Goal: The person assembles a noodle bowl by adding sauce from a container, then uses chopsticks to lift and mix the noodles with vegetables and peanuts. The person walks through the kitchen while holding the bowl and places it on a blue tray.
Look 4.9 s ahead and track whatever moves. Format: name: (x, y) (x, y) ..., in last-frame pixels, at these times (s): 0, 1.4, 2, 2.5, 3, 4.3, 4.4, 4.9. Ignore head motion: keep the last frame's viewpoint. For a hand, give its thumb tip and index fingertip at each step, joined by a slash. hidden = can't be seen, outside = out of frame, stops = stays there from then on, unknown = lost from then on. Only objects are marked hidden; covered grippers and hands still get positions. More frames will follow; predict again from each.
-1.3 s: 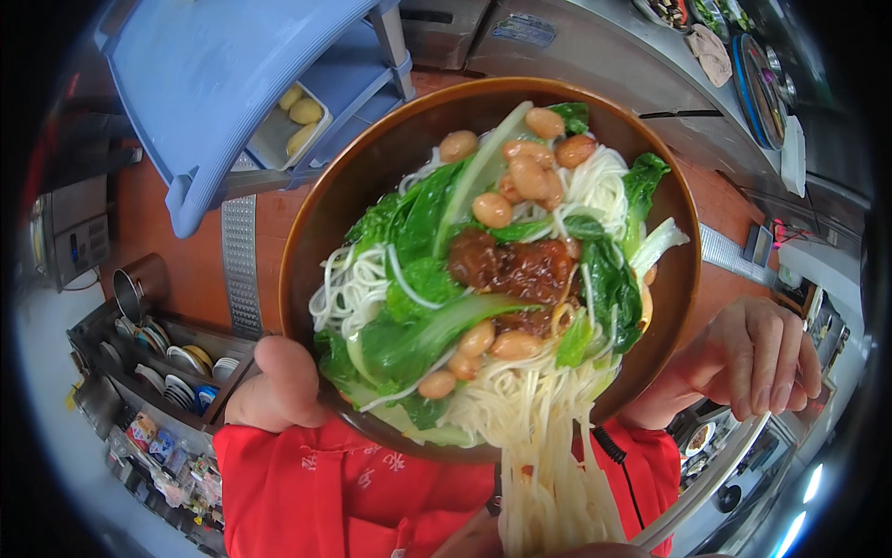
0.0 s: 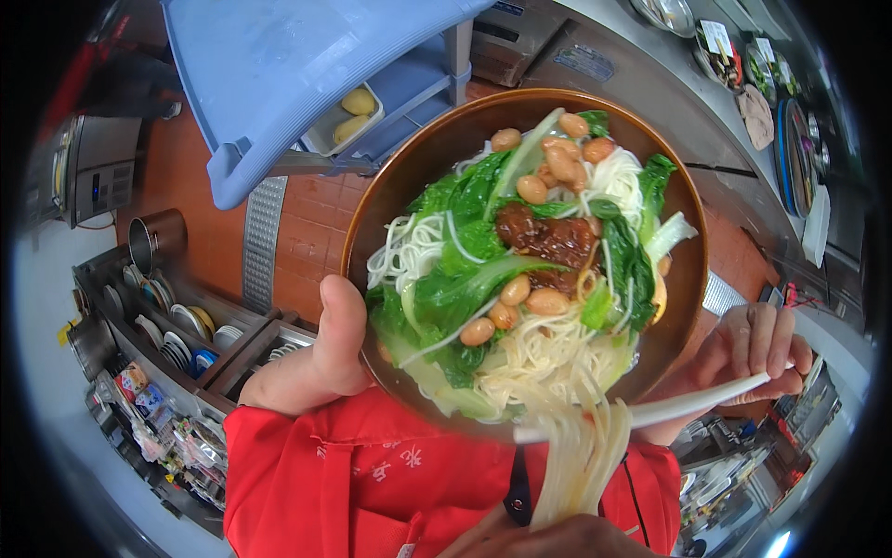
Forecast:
brown bowl of noodles with greens and peanuts: (524, 262) (267, 33) (217, 37) (248, 39) (281, 44) outside outside (627, 141)
pair of white chopsticks: (669, 409) (647, 132) outside outside outside hidden hidden (733, 534)
left hand: (259, 257)/(493, 160) (133, 86)/(270, 39) (141, 82)/(227, 41) (180, 69)/(241, 44) (227, 62)/(269, 52) outside outside (625, 42)/(636, 85)

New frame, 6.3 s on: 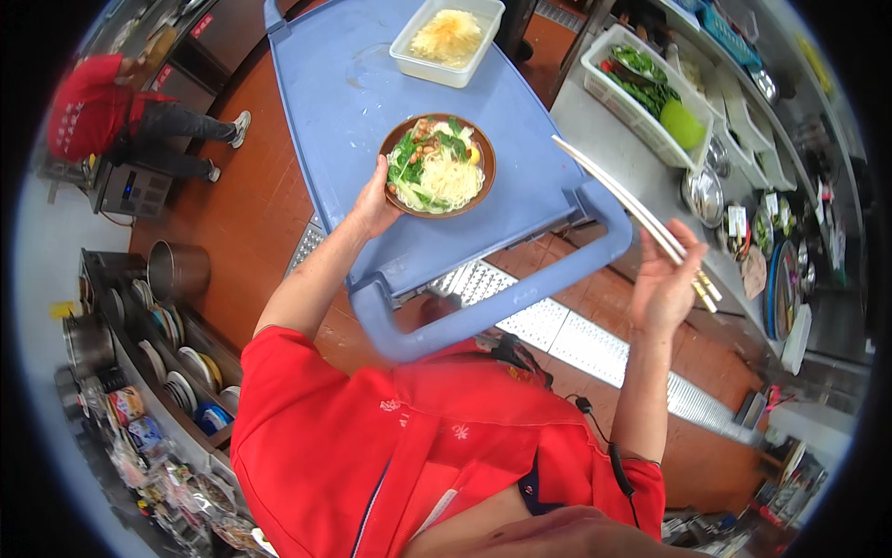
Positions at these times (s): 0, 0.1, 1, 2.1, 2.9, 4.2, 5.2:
brown bowl of noodles with greens and peanuts: (436, 166) (434, 169) (440, 151) (440, 151) (440, 151) (425, 133) (743, 321)
pair of white chopsticks: (638, 216) (615, 206) (438, 177) (456, 166) (456, 166) (487, 117) (736, 369)
left hand: (382, 155)/(414, 159) (381, 159)/(410, 163) (339, 178)/(366, 185) (739, 167)/(741, 136) (626, 401)/(626, 376) (394, 161)/(402, 150) (734, 320)/(735, 305)
right hand: (703, 249)/(674, 223) (660, 223)/(635, 205) (430, 217)/(432, 197) (612, 404)/(633, 397) (626, 432)/(634, 429) (486, 157)/(492, 146) (761, 344)/(749, 329)

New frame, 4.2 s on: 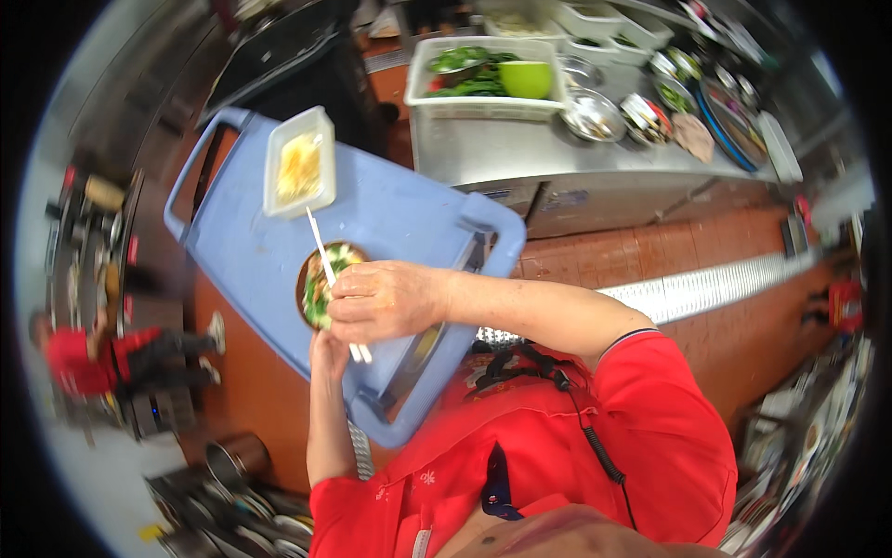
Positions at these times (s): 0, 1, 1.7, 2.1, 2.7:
brown bowl of noodles with greens and peanuts: (334, 287) (724, 228) (782, 274) (794, 248) (804, 205)
pair of white chopsticks: (339, 289) (746, 271) (782, 304) (790, 260) (823, 234)
left hand: (331, 321)/(332, 304) (709, 243)/(704, 222) (621, 270)/(613, 264) (632, 201)/(630, 206) (800, 192)/(803, 207)
right hand: (356, 327)/(351, 321) (756, 231)/(736, 224) (807, 284)/(794, 282) (814, 257)/(804, 255) (822, 228)/(812, 222)

